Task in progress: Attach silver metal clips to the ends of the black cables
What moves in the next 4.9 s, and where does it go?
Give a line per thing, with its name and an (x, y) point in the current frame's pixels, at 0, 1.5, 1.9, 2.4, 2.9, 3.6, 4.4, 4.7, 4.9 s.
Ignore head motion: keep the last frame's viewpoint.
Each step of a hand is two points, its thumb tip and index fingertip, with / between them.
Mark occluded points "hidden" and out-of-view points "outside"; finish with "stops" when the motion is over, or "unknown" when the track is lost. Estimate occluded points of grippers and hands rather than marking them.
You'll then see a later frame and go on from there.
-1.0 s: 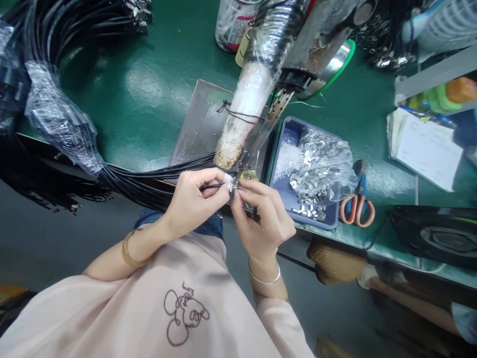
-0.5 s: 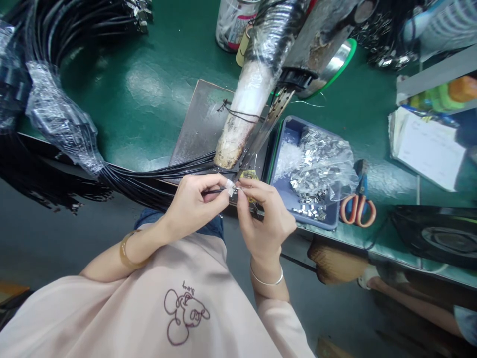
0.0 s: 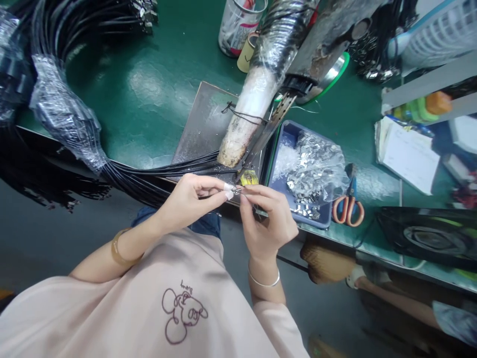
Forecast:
black cable: (212, 190) (215, 231) (211, 205) (213, 194) (212, 196) (212, 198) (211, 194) (213, 192) (212, 189)
silver metal clip: hidden hidden (298, 190) (238, 192) (236, 192) (235, 195) (239, 191) (240, 191) (237, 187)
left hand: (231, 194)/(233, 201) (219, 244)/(218, 249) (232, 220)/(231, 218) (226, 194)/(222, 200) (225, 194)/(221, 202) (227, 197)/(221, 205) (234, 196)/(234, 196) (234, 193)/(236, 199) (232, 188)/(234, 193)
right hand: (240, 195)/(241, 199) (326, 217)/(301, 221) (283, 182)/(283, 187) (242, 193)/(234, 197) (240, 192)/(231, 200) (238, 193)/(235, 201) (281, 205)/(293, 196) (247, 198)/(247, 200) (240, 194)/(237, 198)

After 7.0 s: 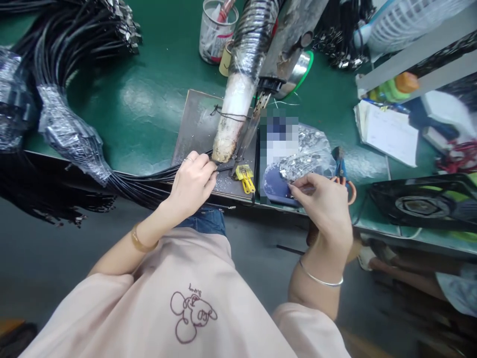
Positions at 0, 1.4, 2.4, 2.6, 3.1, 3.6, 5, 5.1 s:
black cable: hidden (213, 195) (213, 194) (214, 197) (213, 200) (212, 190) (212, 178) (212, 179)
silver metal clip: hidden (243, 182) (236, 190) (236, 191) (233, 194) (234, 186) (234, 178) (234, 179)
left hand: (213, 169)/(214, 177) (231, 191)/(228, 196) (232, 194)/(233, 200) (232, 194)/(234, 202) (229, 194)/(230, 205) (231, 190)/(227, 195) (230, 176)/(232, 184) (230, 178)/(232, 186)

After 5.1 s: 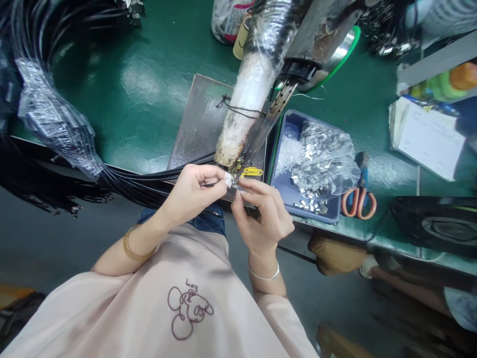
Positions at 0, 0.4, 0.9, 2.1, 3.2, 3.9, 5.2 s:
black cable: (212, 183) (211, 184) (213, 184) (220, 212) (206, 201) (213, 189) (212, 188)
silver metal clip: (237, 185) (236, 185) (239, 184) (244, 212) (234, 195) (238, 185) (238, 185)
left hand: (232, 184)/(233, 193) (230, 186)/(229, 195) (234, 183)/(231, 191) (229, 211)/(237, 213) (224, 199)/(228, 205) (229, 186)/(230, 193) (234, 185)/(229, 193)
right hand: (237, 191)/(234, 199) (266, 201)/(275, 194) (240, 188)/(239, 195) (256, 176)/(260, 183) (249, 196)/(242, 206) (239, 192)/(241, 198) (239, 191)/(238, 197)

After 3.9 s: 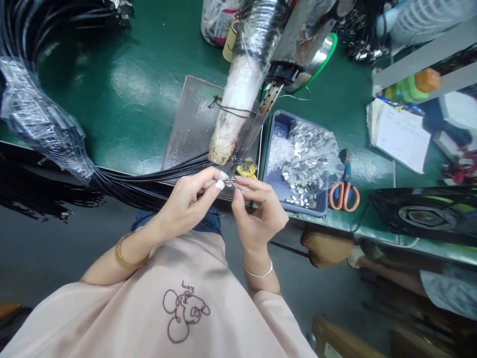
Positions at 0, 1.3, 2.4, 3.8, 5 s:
black cable: (208, 188) (207, 187) (212, 225) (207, 197) (203, 196)
silver metal clip: hidden hidden hidden (291, 181) (232, 192)
left hand: (223, 184)/(224, 192) (228, 183)/(224, 191) (226, 235)/(226, 240) (225, 200)/(225, 203) (227, 195)/(218, 211)
right hand: (233, 190)/(235, 196) (234, 189)/(232, 194) (308, 231)/(299, 219) (291, 183)/(292, 188) (258, 193)/(256, 194)

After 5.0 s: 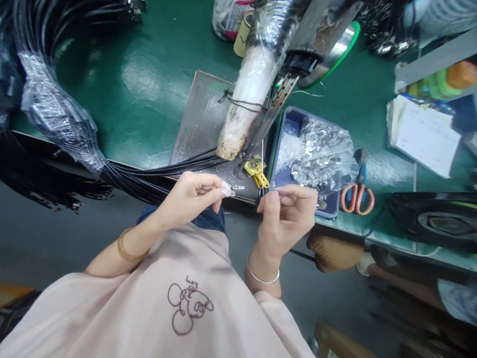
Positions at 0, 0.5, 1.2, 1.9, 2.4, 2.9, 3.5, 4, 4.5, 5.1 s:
black cable: (209, 191) (212, 180) (213, 178) (213, 205) hidden hidden hidden hidden hidden hidden
black cable: hidden hidden hidden hidden hidden (221, 201) (212, 189) (213, 189) (213, 191) (211, 194)
silver metal clip: (238, 188) (237, 178) (236, 177) hidden hidden hidden hidden hidden hidden hidden
silver metal clip: hidden hidden hidden hidden hidden (301, 194) (253, 193) (252, 185) (239, 188) (236, 192)
left hand: (233, 191)/(224, 207) (234, 182)/(235, 187) (235, 181)/(232, 184) (229, 208)/(227, 208) (215, 164)/(218, 171) (237, 206)/(235, 216) (232, 191)/(229, 189) (235, 191)/(231, 194) (236, 192)/(231, 199) (233, 192)/(230, 205)
right hand: (266, 190)/(264, 191) (238, 188)/(237, 195) (236, 189)/(236, 197) (324, 212)/(324, 220) unknown

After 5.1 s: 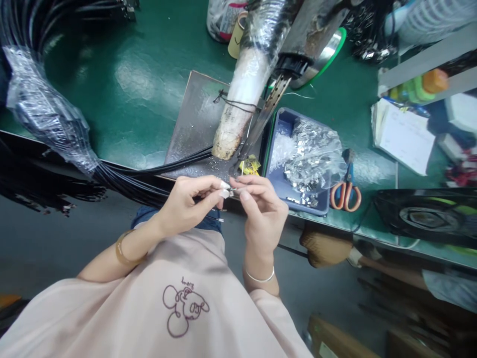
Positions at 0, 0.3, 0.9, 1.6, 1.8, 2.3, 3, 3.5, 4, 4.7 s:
black cable: (207, 194) (208, 194) (208, 185) (212, 178) (212, 178) (212, 177) (211, 177) (211, 180) (208, 178) (209, 174)
silver metal clip: (233, 192) (232, 189) (235, 182) (233, 178) (233, 178) (233, 177) (234, 176) (232, 178) (232, 176) (232, 174)
left hand: (230, 192)/(227, 204) (230, 193)/(227, 200) (228, 185)/(228, 191) (230, 180)/(227, 184) (231, 178)/(229, 183) (231, 176)/(231, 181) (232, 177)/(231, 182) (230, 181)/(227, 187) (229, 181)/(232, 185) (225, 175)/(229, 183)
right hand: (242, 189)/(237, 193) (234, 190)/(230, 189) (241, 193)/(242, 193) (236, 185)/(235, 191) (236, 183)/(235, 188) (235, 183)/(234, 187) (234, 181)/(233, 184) (233, 185)/(233, 189) (235, 183)/(233, 186) (234, 181)/(234, 187)

